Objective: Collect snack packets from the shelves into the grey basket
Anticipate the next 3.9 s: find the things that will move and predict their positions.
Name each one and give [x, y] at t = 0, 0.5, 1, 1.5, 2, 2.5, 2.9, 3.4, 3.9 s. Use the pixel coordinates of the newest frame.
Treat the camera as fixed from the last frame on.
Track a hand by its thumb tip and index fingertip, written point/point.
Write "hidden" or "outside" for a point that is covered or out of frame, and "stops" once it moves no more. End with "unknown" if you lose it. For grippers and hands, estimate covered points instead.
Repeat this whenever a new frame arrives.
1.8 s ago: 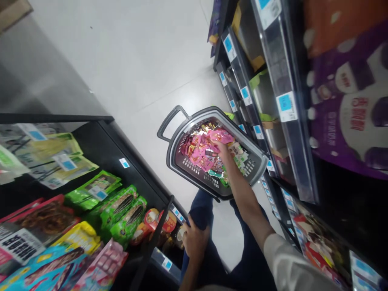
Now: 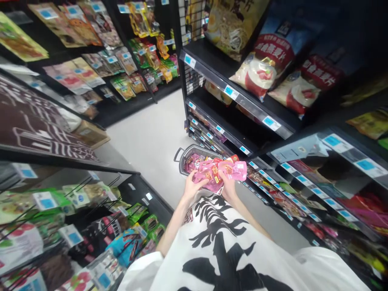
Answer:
dark brown snack packet with white edge: hidden hidden [230, 188] [234, 210] [244, 211] [282, 230] [270, 242] [269, 243] [292, 282]
bunch of pink snack packets: [206, 175] [209, 188] [199, 196] [212, 202] [223, 207] [234, 214] [238, 233] [241, 239] [262, 253]
pink snack packet: [236, 170] [242, 179] [254, 177] [250, 185] [269, 199] [293, 200] [265, 205] [277, 218] [298, 247]
red-orange snack packet with bowl picture: hidden hidden hidden hidden hidden [270, 207] [253, 211] [260, 217] [283, 244]
left hand: [208, 179]/[201, 172] [205, 192]/[204, 183] [195, 196]/[194, 188] [213, 198]/[213, 190] [226, 204]/[222, 195] [236, 210]/[234, 201] [245, 218]/[242, 219] [243, 229]/[244, 228] [267, 248]/[273, 245]
right hand: [218, 170]/[223, 165] [223, 179]/[227, 175] [238, 178]/[240, 175] [236, 196]/[238, 191] [252, 201]/[254, 197] [280, 214]/[276, 204] [259, 227]/[253, 210] [263, 237]/[256, 222] [286, 267]/[279, 247]

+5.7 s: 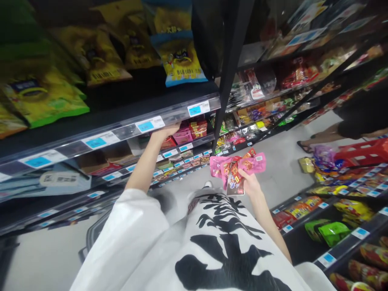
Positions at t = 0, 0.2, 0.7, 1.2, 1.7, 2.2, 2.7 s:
dark brown snack packet with white edge: [235, 181] [235, 184] [239, 185] [232, 187] [237, 187] [236, 184] [250, 188]
bunch of pink snack packets: [218, 167] [216, 172] [214, 184] [213, 184] [214, 182] [208, 194] [212, 193]
pink snack packet: hidden hidden hidden hidden hidden [219, 177] [238, 181]
pink snack packet: [254, 163] [249, 161] [245, 159] [237, 160] [239, 158] [245, 163] [260, 170]
red-orange snack packet with bowl picture: [245, 158] [241, 157] [234, 158] [227, 160] [232, 156] [239, 159] [255, 166]
left hand: [187, 115]/[184, 112] [205, 168]/[202, 153] [208, 175]/[210, 181] [215, 181]/[214, 180] [212, 179]/[211, 178] [200, 191]/[199, 193] [205, 194]/[210, 193]
right hand: [238, 171]/[240, 166] [234, 170]/[233, 165] [233, 174]/[232, 168] [228, 175]/[225, 170] [231, 173]/[227, 169] [234, 172]/[235, 170] [249, 177]/[250, 174]

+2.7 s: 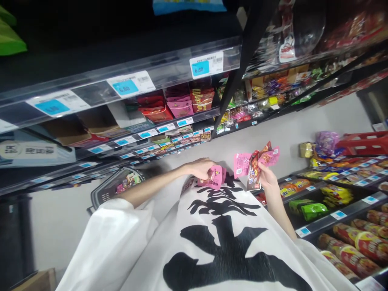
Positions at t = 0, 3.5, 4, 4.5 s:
dark brown snack packet with white edge: [253, 174] [259, 174] [253, 157] [241, 155]
pink snack packet: [242, 165] [252, 158] [244, 140] [225, 141]
pink snack packet: [269, 157] [285, 168] [283, 153] [266, 141]
red-orange snack packet with bowl picture: [264, 151] [281, 159] [281, 144] [262, 132]
right hand: [255, 163]/[256, 160] [266, 163]/[265, 162] [264, 151]/[270, 145] [249, 145]/[249, 137]

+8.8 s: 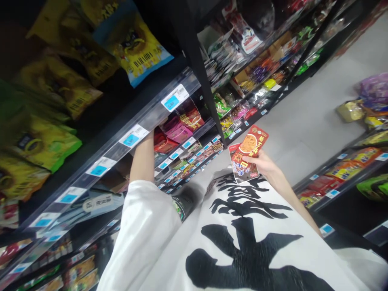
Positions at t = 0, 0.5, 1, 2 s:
dark brown snack packet with white edge: [244, 166] [245, 157] [238, 162] [219, 142]
red-orange snack packet with bowl picture: [252, 143] [262, 137] [241, 137] [222, 137]
right hand: [241, 159]/[241, 150] [246, 149]/[247, 144] [234, 152]/[231, 147] [219, 143]/[223, 145]

